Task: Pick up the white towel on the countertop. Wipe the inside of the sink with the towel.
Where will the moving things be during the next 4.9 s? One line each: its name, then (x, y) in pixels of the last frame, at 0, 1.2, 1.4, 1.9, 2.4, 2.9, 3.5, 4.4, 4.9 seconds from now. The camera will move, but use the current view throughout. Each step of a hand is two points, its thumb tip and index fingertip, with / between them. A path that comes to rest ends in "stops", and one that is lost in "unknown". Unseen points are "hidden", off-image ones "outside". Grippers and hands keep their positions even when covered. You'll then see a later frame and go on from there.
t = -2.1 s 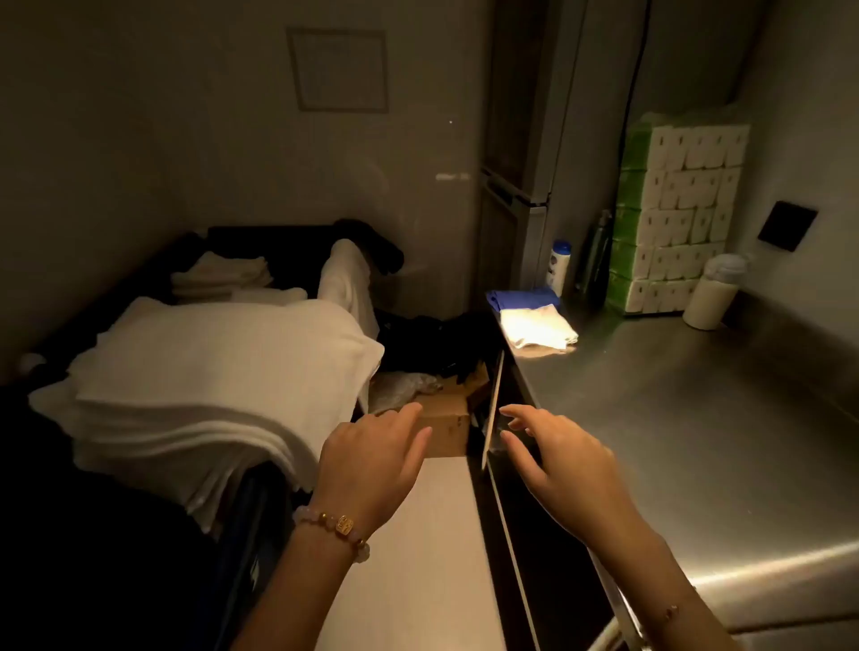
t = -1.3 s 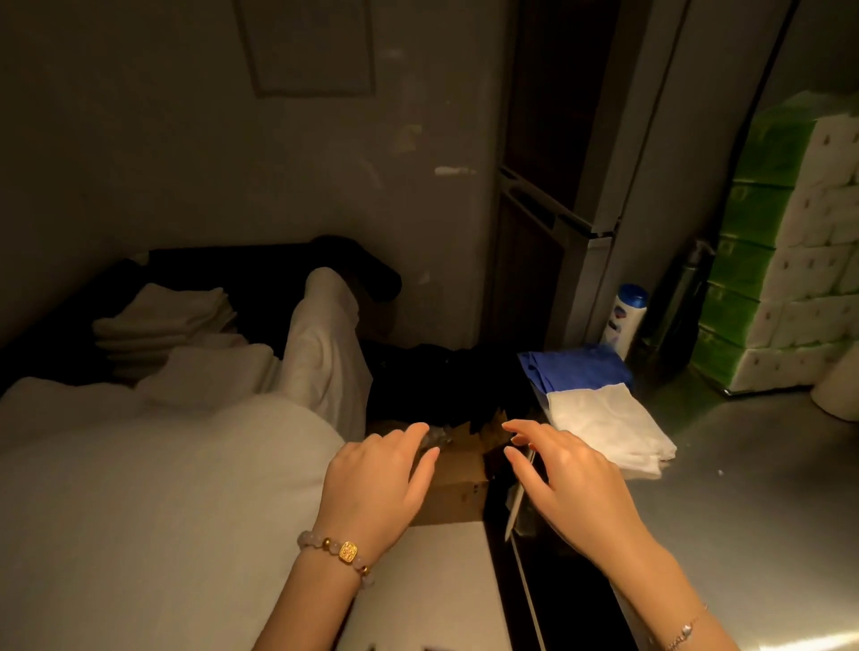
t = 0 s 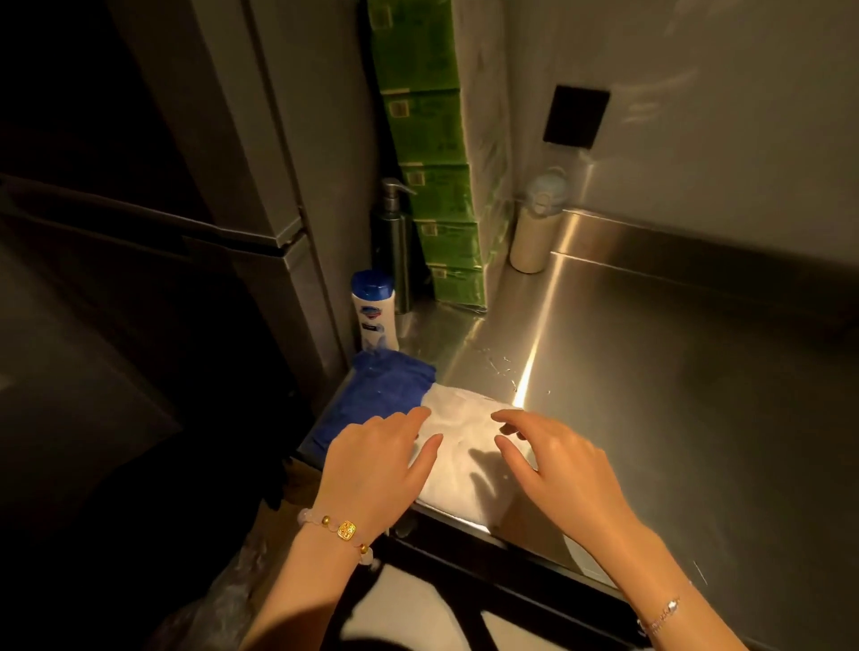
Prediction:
small white towel: (467, 450) (464, 447) (462, 445) (464, 445) (532, 432) (645, 408) (779, 445) outside hidden
left hand: (446, 424)/(442, 389) (458, 470)/(451, 434) (457, 473)/(450, 438) (451, 468)/(440, 444) (478, 430)/(469, 407) (564, 400)/(551, 376) (715, 396)/(698, 378) outside outside
right hand: (496, 435)/(486, 411) (487, 464)/(523, 440) (482, 460)/(512, 448) (478, 448)/(477, 444) (535, 404)/(536, 394) (663, 371)/(672, 368) (813, 412)/(839, 410) outside unknown

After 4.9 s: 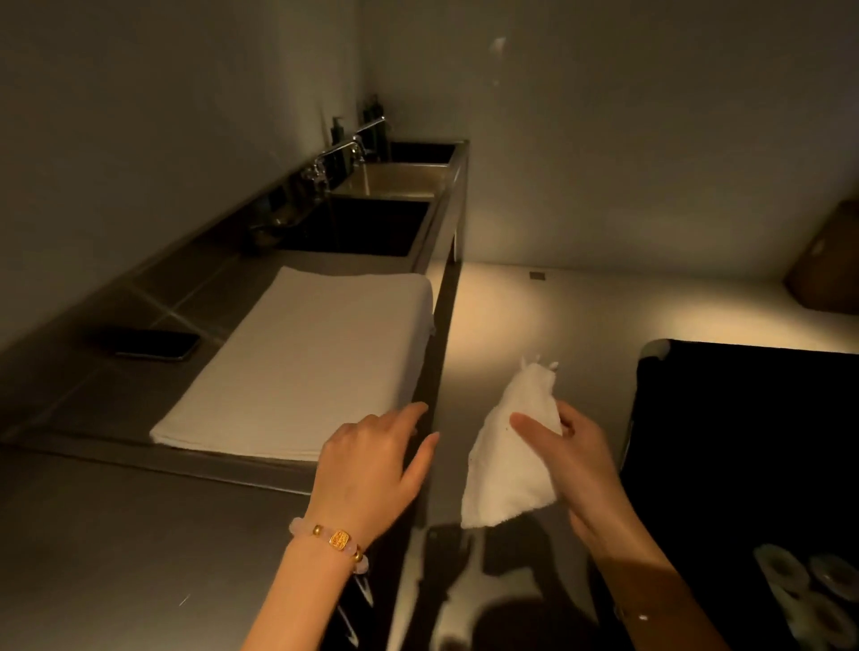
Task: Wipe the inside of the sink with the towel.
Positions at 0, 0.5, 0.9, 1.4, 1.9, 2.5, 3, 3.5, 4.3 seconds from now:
small white towel: (510, 450) (515, 311) (511, 252) (525, 205) (538, 179) (524, 142) (516, 133) (512, 116) (469, 112)
left hand: (440, 436)/(429, 408) (476, 277)/(475, 266) (478, 228)/(472, 230) (502, 190)/(495, 189) (517, 167)/(511, 167) (515, 128)/(512, 125) (507, 120)/(502, 121) (503, 109)/(498, 107) (459, 105)/(454, 108)
right hand: (512, 409)/(526, 387) (519, 292)/(524, 285) (512, 234)/(518, 231) (526, 191)/(531, 189) (539, 165)/(541, 167) (524, 133)/(527, 133) (516, 125)/(516, 127) (510, 111)/(512, 107) (466, 106)/(467, 105)

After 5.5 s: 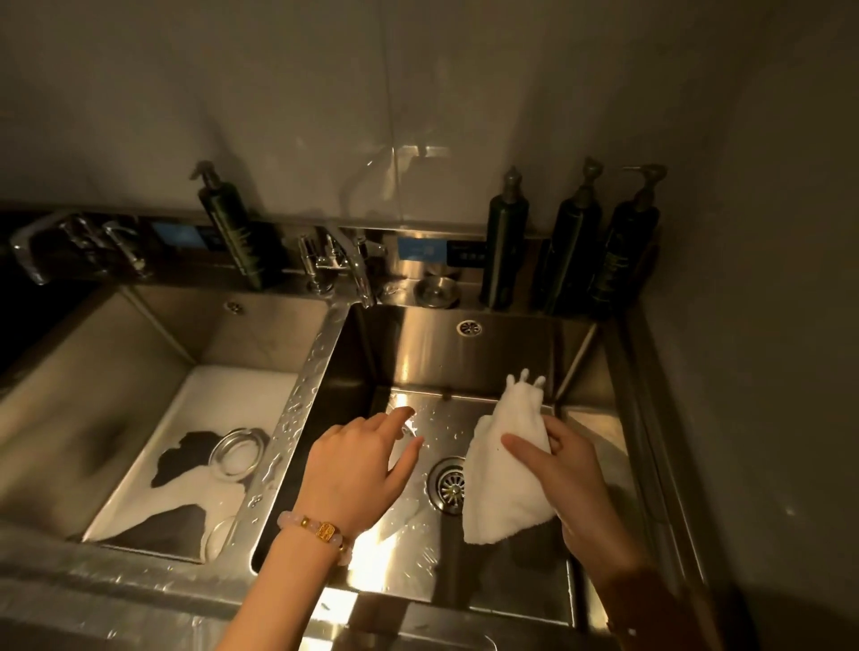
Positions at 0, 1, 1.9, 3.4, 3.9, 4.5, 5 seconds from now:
small white towel: (506, 467) (445, 483) (432, 429) (411, 491) (432, 431) (426, 418) (403, 413)
left hand: (427, 436)/(422, 400) (394, 473)/(389, 456) (388, 476)/(378, 464) (369, 496)/(362, 478) (369, 478)/(360, 493) (377, 461)/(368, 492) (373, 455)/(365, 469)
right hand: (501, 433)/(515, 409) (440, 460)/(447, 451) (429, 431)/(434, 422) (412, 494)/(420, 502) (437, 421)/(441, 418) (424, 431)/(425, 431) (395, 433)/(398, 428)

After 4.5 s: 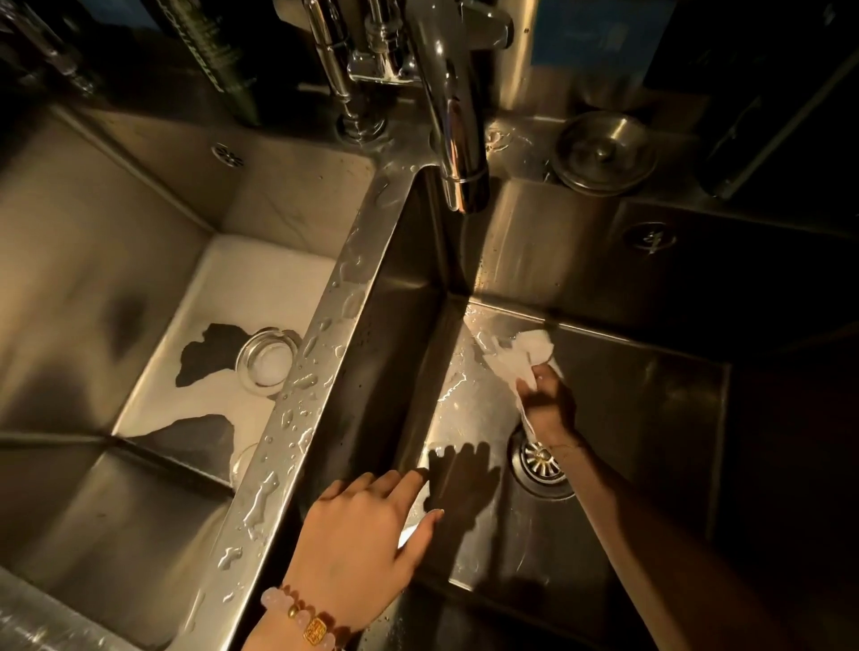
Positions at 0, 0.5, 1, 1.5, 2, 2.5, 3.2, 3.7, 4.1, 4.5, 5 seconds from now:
small white towel: (521, 362) (486, 346) (479, 390) (565, 371) (555, 359) (503, 334) (466, 370) (453, 432) (462, 473) (483, 489) (510, 493)
left hand: (446, 500)/(426, 524) (440, 501)/(425, 482) (444, 534)/(424, 546) (487, 535)/(476, 469) (443, 529)/(428, 511) (433, 522)/(417, 507) (413, 549)/(399, 535) (419, 622)/(410, 583) (422, 649)/(409, 612) outside/(437, 604) outside/(430, 612)
right hand: (515, 382)/(516, 379) (471, 375)/(475, 365) (480, 420)/(489, 414) (562, 406)/(564, 398) (534, 364)/(541, 366) (479, 337)/(484, 329) (460, 401)/(456, 393) (455, 464)/(452, 457) (475, 507)/(469, 501) (499, 529)/(500, 530) (536, 509)/(535, 500)

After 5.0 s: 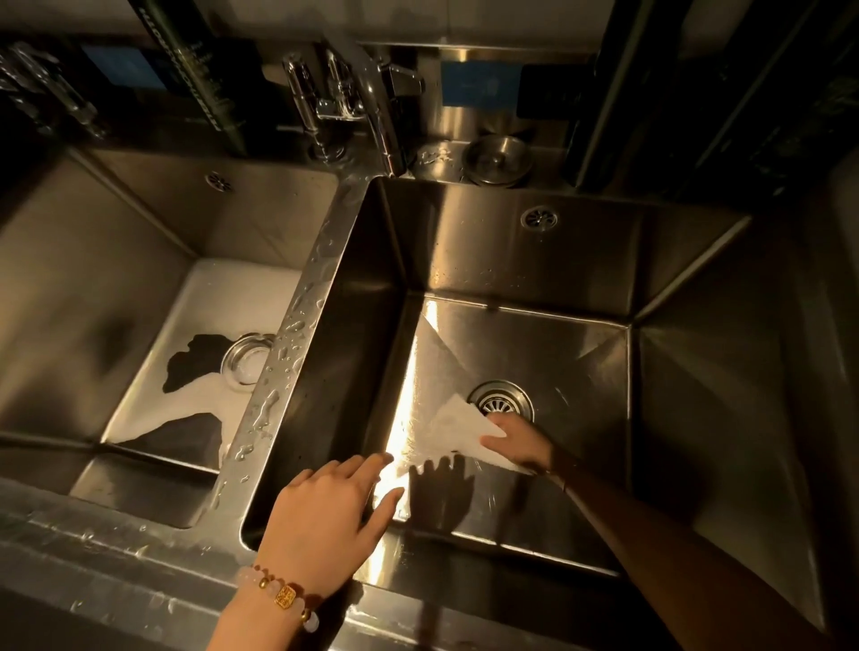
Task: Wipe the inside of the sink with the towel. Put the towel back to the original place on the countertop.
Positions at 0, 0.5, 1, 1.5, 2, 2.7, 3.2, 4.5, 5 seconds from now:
small white towel: (464, 432) (492, 414) (528, 406) (581, 414) (580, 429) (461, 420) outside outside outside
left hand: (410, 497)/(398, 476) (412, 438)/(408, 399) (436, 418)/(437, 371) (450, 413)/(457, 358) (439, 420)/(444, 370) (284, 512)/(278, 429) outside outside outside
right hand: (485, 440)/(486, 437) (491, 399)/(494, 392) (535, 381)/(539, 370) (587, 379)/(597, 367) (590, 393)/(605, 381) (449, 380)/(454, 362) outside outside outside

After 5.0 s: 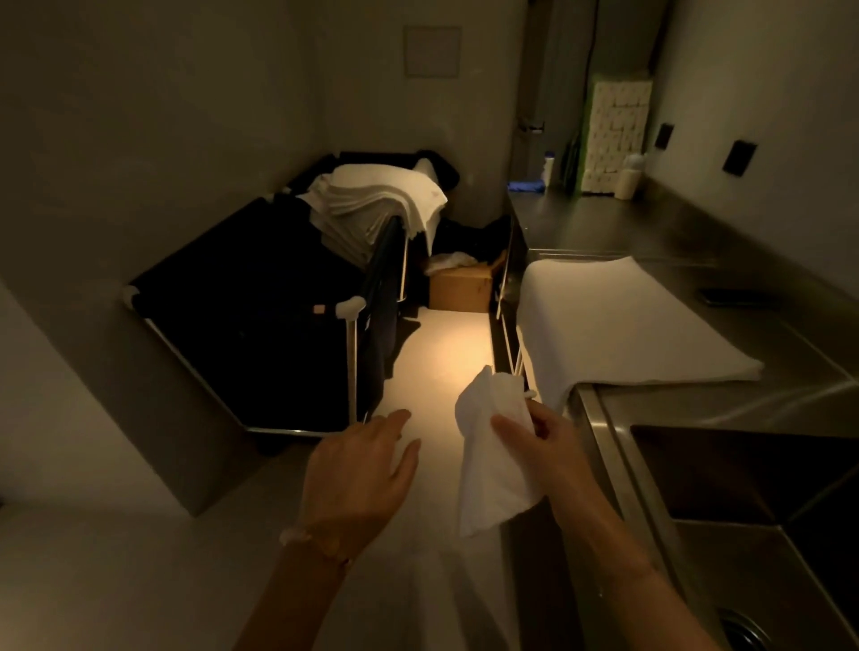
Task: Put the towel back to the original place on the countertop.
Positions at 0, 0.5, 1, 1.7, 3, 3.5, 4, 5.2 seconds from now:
small white towel: (494, 450) (458, 309) (451, 253) (477, 194) (506, 161) (508, 158) (506, 178) (524, 195)
left hand: (423, 432)/(415, 397) (410, 279)/(405, 277) (418, 236)/(412, 233) (453, 189)/(450, 187) (487, 155)/(486, 158) (493, 174)/(496, 176) (495, 183)/(502, 189) (515, 196)/(512, 195)
right hand: (493, 413)/(500, 402) (458, 287)/(463, 284) (452, 237)/(455, 235) (477, 184)/(477, 183) (507, 158)/(507, 154) (510, 157)/(510, 150) (514, 165)/(514, 161) (538, 190)/(542, 192)

